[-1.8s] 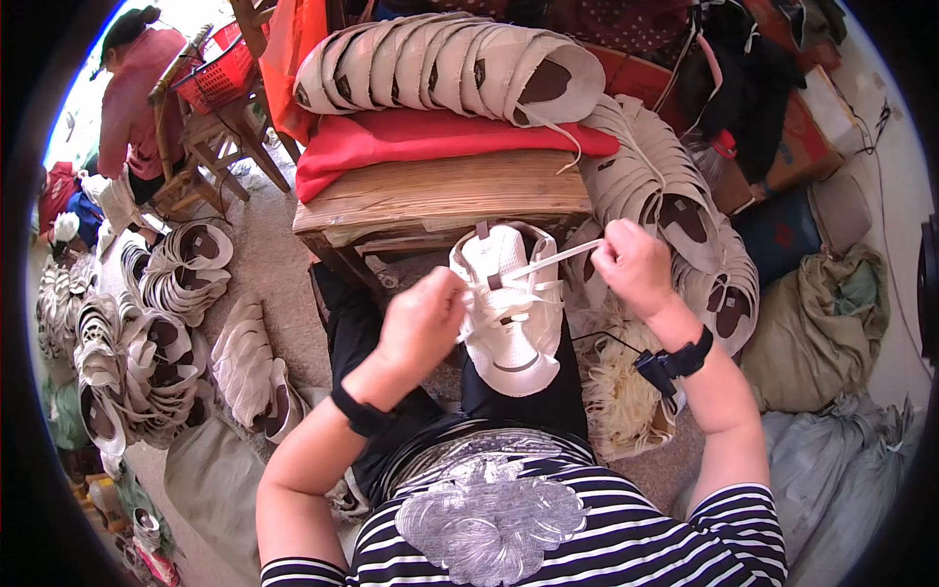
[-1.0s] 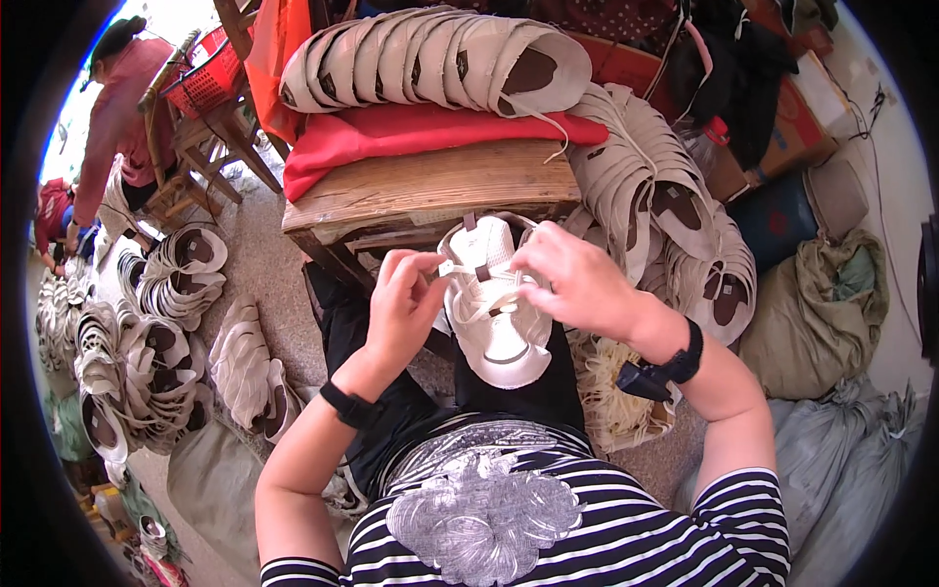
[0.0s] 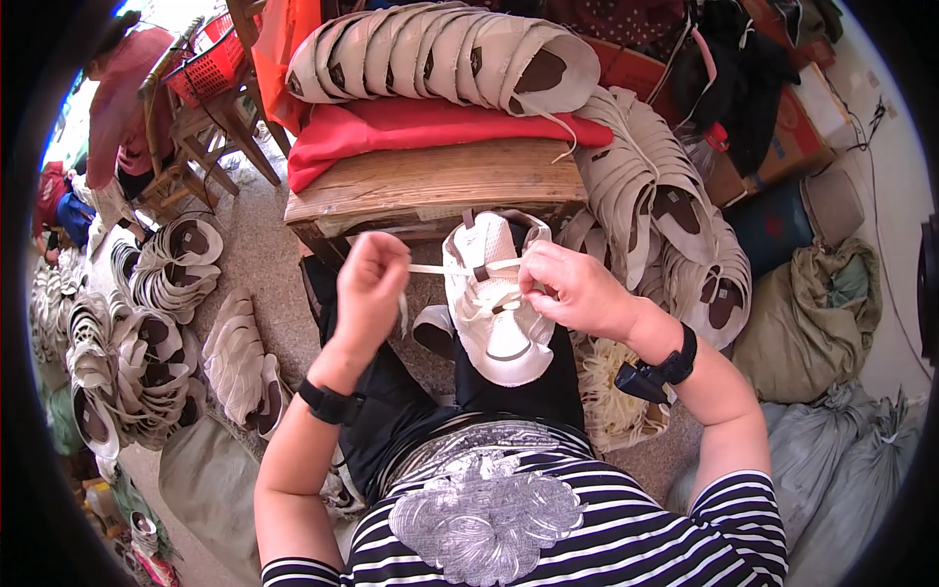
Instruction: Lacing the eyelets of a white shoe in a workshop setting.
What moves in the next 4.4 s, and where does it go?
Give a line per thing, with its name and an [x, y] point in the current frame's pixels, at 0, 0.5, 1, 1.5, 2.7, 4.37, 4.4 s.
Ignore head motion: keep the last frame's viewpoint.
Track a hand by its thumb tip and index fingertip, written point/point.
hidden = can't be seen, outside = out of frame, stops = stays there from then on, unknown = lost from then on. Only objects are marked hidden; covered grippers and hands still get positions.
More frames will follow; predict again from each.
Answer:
white shoelace: [487, 276] [486, 282] [506, 281] [509, 279] [501, 287] stops
left hand: [405, 259]/[402, 253] [439, 294]/[434, 280] [476, 311]/[482, 300] [461, 289]/[461, 283] [470, 281]/[461, 271] [472, 305]/[474, 326] [473, 303]/[476, 324]
right hand: [534, 290]/[530, 282] [504, 241]/[517, 214] [528, 243]/[534, 228] [556, 249]/[559, 249] [513, 272]/[519, 271] [542, 248]/[538, 252] [538, 249]/[534, 254]

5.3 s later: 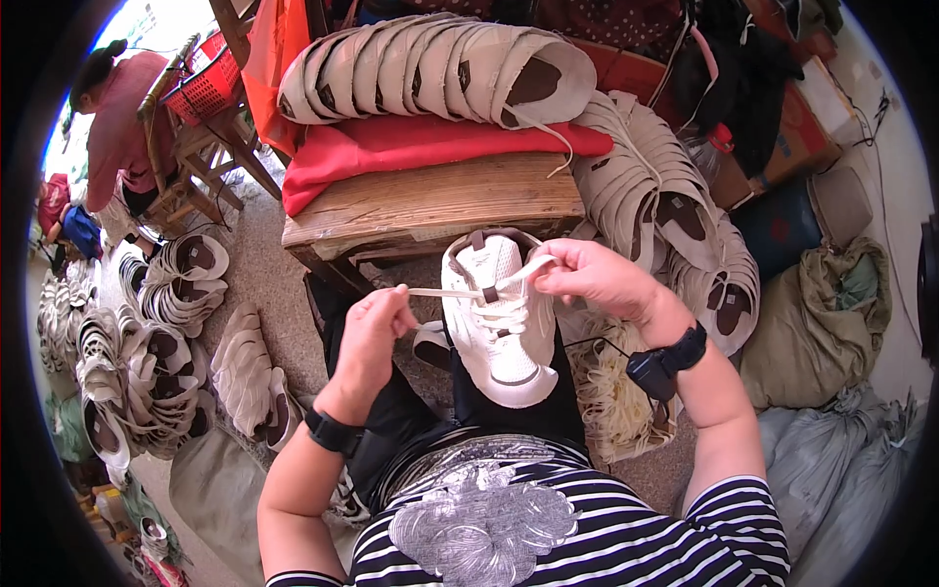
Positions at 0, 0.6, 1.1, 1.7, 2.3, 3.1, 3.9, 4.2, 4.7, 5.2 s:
left hand: [402, 289]/[404, 320] [356, 327]/[354, 325] [276, 315]/[283, 301] [434, 284]/[447, 282] [448, 300]/[458, 311] [456, 299]/[463, 313] [457, 307]/[461, 290] [464, 287]/[453, 286] [496, 262]/[496, 267] [462, 224]/[473, 242]
right hand: [540, 273]/[534, 274] [601, 293]/[601, 293] [673, 274]/[669, 267] [540, 281]/[544, 282] [545, 262]/[554, 265] [537, 278]/[548, 278] [540, 290]/[534, 268] [535, 289]/[543, 274] [522, 280]/[526, 287] [493, 234]/[490, 236]

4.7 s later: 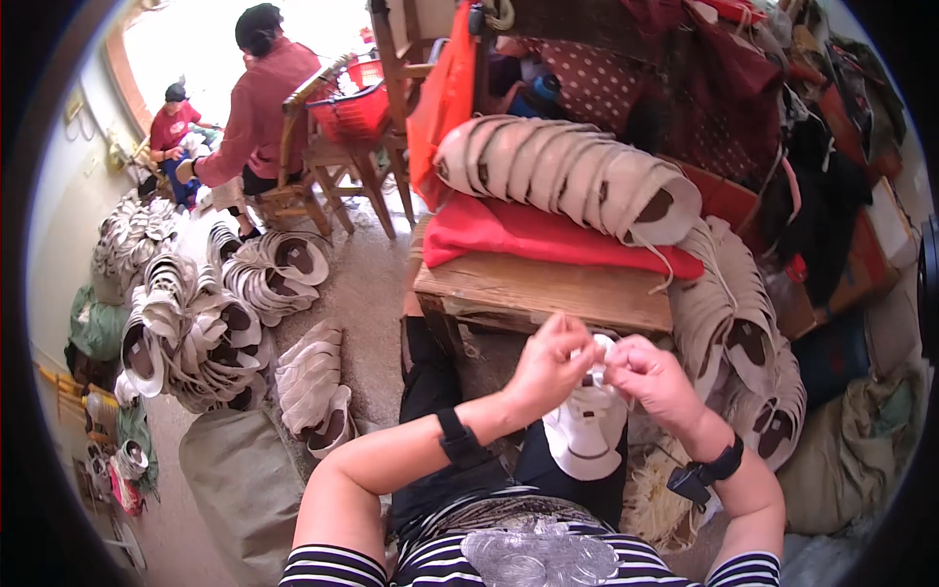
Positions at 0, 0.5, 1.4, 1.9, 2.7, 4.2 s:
left hand: [595, 351]/[592, 355] [579, 314]/[582, 331] [501, 325]/[509, 332] [542, 360]/[539, 374] [560, 364]/[551, 360] [525, 364]/[521, 359]
right hand: [612, 370]/[613, 377] [604, 328]/[600, 329] [668, 347]/[667, 342] [626, 367]/[630, 363] [628, 367]/[629, 361] [615, 340]/[616, 339]

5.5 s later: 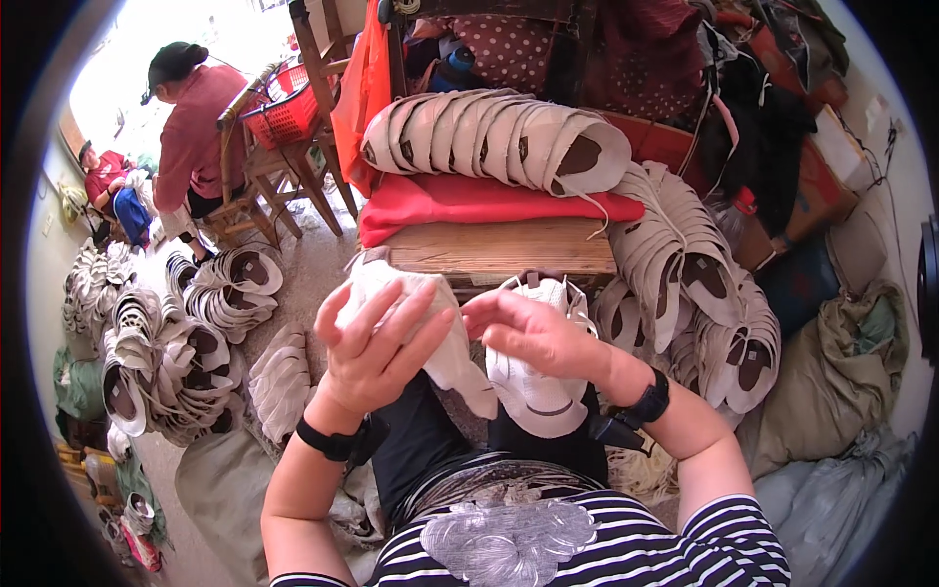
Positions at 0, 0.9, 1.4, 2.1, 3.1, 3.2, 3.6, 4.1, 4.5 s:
white shoe upper: [418, 330] [394, 385] [439, 331] [543, 340] [540, 353] [542, 353] [530, 355] [532, 351] [545, 346]
white shoelace: hidden hidden hidden hidden hidden hidden hidden [663, 402] [631, 377]
left hand: [420, 337]/[438, 314] [375, 324]/[386, 316] [368, 304]/[398, 306] [492, 272]/[481, 260] [525, 306]/[512, 276] [526, 305]/[513, 275] [514, 308]/[501, 277] [511, 307]/[496, 272] [606, 381]/[615, 320]
right hand: [485, 342]/[472, 313] [439, 440]/[422, 387] [495, 380]/[469, 363] [592, 341]/[574, 353] [635, 350]/[625, 355] [647, 392]/[643, 394] [640, 403]/[643, 407] [661, 390]/[657, 394] [634, 351]/[625, 358]

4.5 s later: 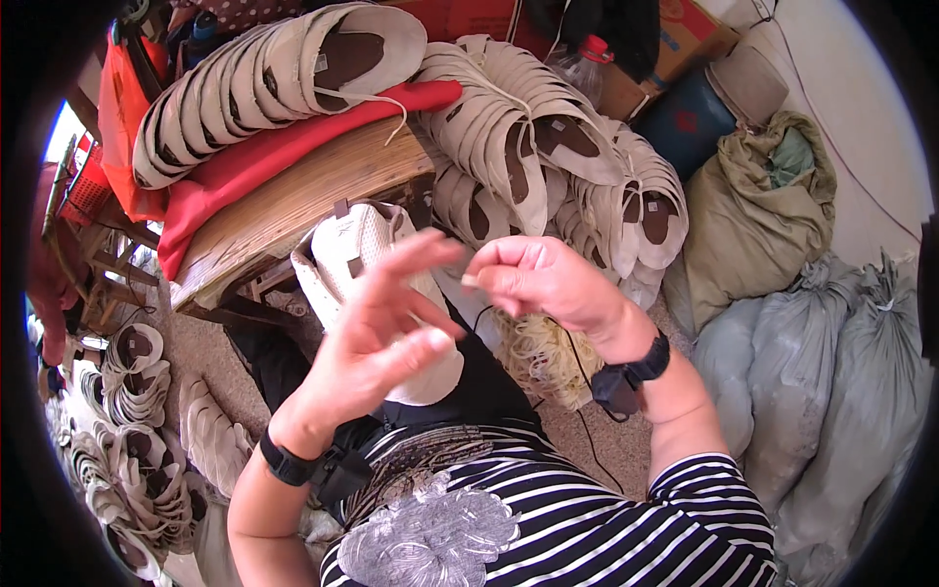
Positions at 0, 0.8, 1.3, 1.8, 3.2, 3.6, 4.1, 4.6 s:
white shoelace: [491, 301] [479, 280] [473, 271] [417, 312] [491, 282] [491, 272] [495, 281] [361, 334]
left hand: [441, 335]/[430, 246] [289, 387]/[310, 395] [230, 392]/[261, 413] [416, 354]/[429, 357] [385, 331]/[376, 313] [386, 331]/[373, 314] [367, 325]/[363, 316] [187, 464]/[194, 464]
right hand: [482, 268]/[476, 279] [663, 176]/[655, 179] [705, 167]/[701, 165] [448, 268]/[426, 256] [398, 312]/[401, 310] [395, 309]/[400, 302] [387, 311]/[392, 303] [476, 313]/[477, 304]

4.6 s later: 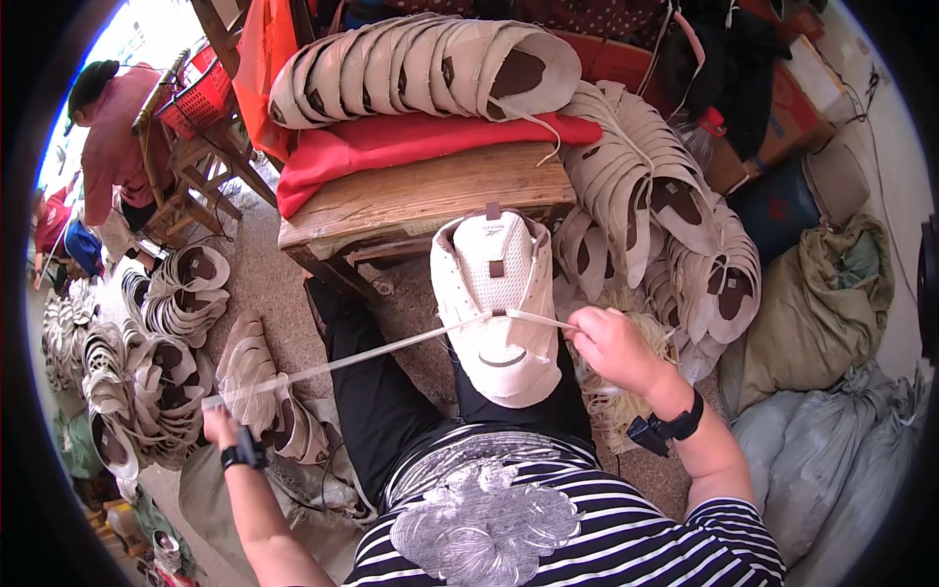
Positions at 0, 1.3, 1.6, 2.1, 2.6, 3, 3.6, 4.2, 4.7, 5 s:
white shoelace: [448, 330] [498, 312] [503, 309] [504, 312] [504, 309] [511, 305] [507, 304] [505, 282] [497, 271] [594, 218]
left hand: [210, 396]/[218, 400] [468, 321]/[468, 331] [480, 316]/[470, 322] [460, 321]/[467, 296] [479, 301]/[467, 304] [503, 267]/[499, 268] [505, 282]/[507, 280] [497, 287]/[494, 278] [473, 271]/[483, 243] [522, 371]/[555, 355]
right hand: [574, 337]/[577, 330] [635, 311]/[629, 311] [547, 305]/[545, 311] [530, 316]/[541, 320] [526, 321]/[524, 287] [542, 321]/[532, 283] [521, 306]/[530, 295] [510, 287]/[506, 275] [536, 222]/[542, 212] unknown

